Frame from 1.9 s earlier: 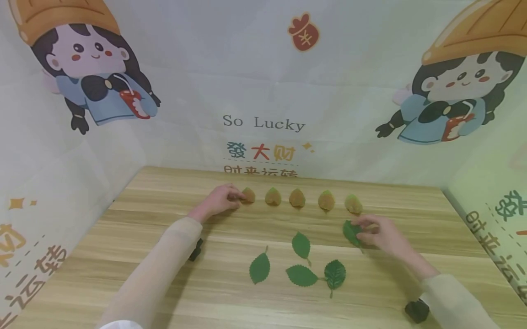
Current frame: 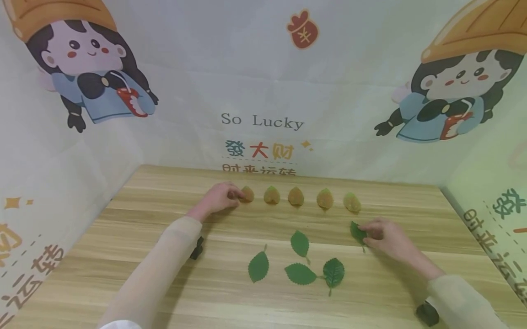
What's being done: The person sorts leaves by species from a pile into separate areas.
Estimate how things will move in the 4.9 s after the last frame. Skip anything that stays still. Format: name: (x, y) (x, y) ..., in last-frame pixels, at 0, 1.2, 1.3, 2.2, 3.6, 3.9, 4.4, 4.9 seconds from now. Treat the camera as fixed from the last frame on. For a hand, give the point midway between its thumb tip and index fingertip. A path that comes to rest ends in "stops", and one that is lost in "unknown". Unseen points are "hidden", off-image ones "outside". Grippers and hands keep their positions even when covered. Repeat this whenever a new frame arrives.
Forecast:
green leaf: (300, 243) (300, 243) (300, 243) (300, 244) (327, 235) (329, 233) stops
left hand: (237, 197) (243, 185) (250, 187) (295, 227) (312, 218) (315, 219) (312, 227) (310, 229)

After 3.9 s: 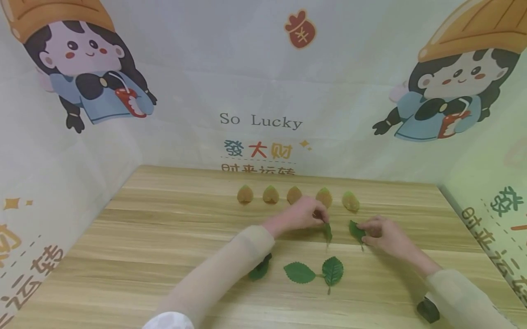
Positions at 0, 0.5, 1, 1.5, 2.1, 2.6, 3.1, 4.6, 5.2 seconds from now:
left hand: (314, 218) (311, 227) (309, 228) (306, 229) (306, 230) (305, 229) (305, 230) (317, 265) (321, 264)
right hand: (346, 229) (346, 229) (346, 229) (346, 228) (347, 223) (326, 229) (324, 233) stops

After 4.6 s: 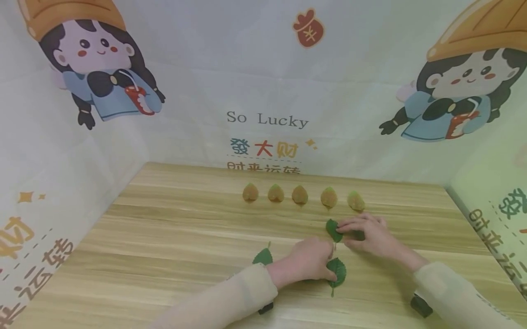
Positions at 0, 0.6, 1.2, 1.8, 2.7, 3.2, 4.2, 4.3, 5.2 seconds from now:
dark green leaf: (337, 271) (339, 271) (339, 271) (333, 270) (348, 265) (335, 237) (305, 217) (303, 220) (302, 231)
left hand: (321, 263) (325, 262) (326, 266) (317, 265) (324, 262) (320, 235) (295, 211) (294, 212) (291, 224)

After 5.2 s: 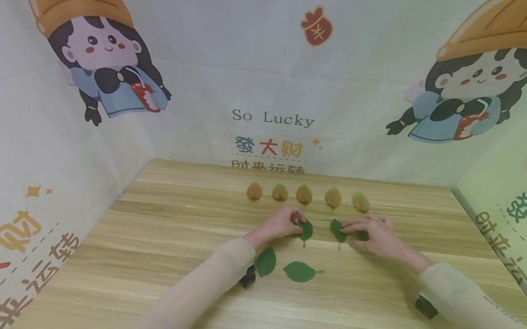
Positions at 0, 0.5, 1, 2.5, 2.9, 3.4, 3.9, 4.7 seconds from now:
green leaf: (300, 271) (300, 271) (300, 271) (300, 271) (300, 271) (300, 271) (303, 274) (301, 257)
left hand: (294, 223) (295, 223) (295, 222) (295, 221) (290, 225) (296, 254) (295, 264) (291, 247)
right hand: (332, 233) (332, 232) (332, 233) (304, 230) stops

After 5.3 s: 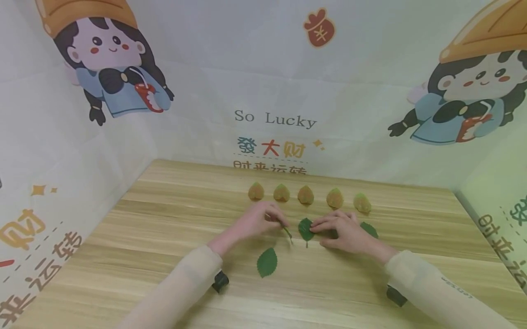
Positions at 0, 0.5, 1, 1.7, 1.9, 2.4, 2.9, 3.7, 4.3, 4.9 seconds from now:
left hand: (278, 220) (272, 216) (271, 219) (272, 222) (271, 221) (271, 221) (271, 220) (270, 220) (268, 220) (263, 245)
right hand: (306, 231) (306, 232) (305, 232) (306, 231) (305, 231) (305, 231) (305, 231) (286, 225) (284, 229) (282, 231)

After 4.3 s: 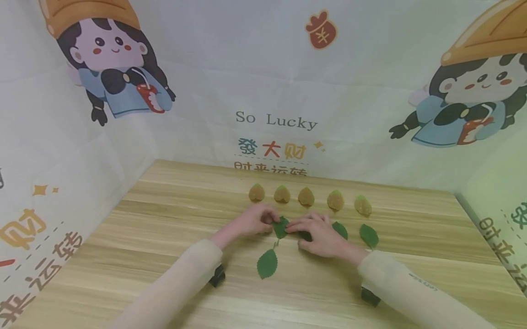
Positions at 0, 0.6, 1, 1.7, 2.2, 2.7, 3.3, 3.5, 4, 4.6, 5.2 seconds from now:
green leaf: (267, 264) (267, 264) (266, 263) (255, 218) (257, 218) (255, 222) (255, 221) (253, 220) (251, 220) (249, 217) (251, 221)
left hand: (268, 221) (263, 247) (261, 249) (248, 214) (248, 211) (244, 220) (242, 219) (242, 218) (240, 217) (241, 213) (244, 217)

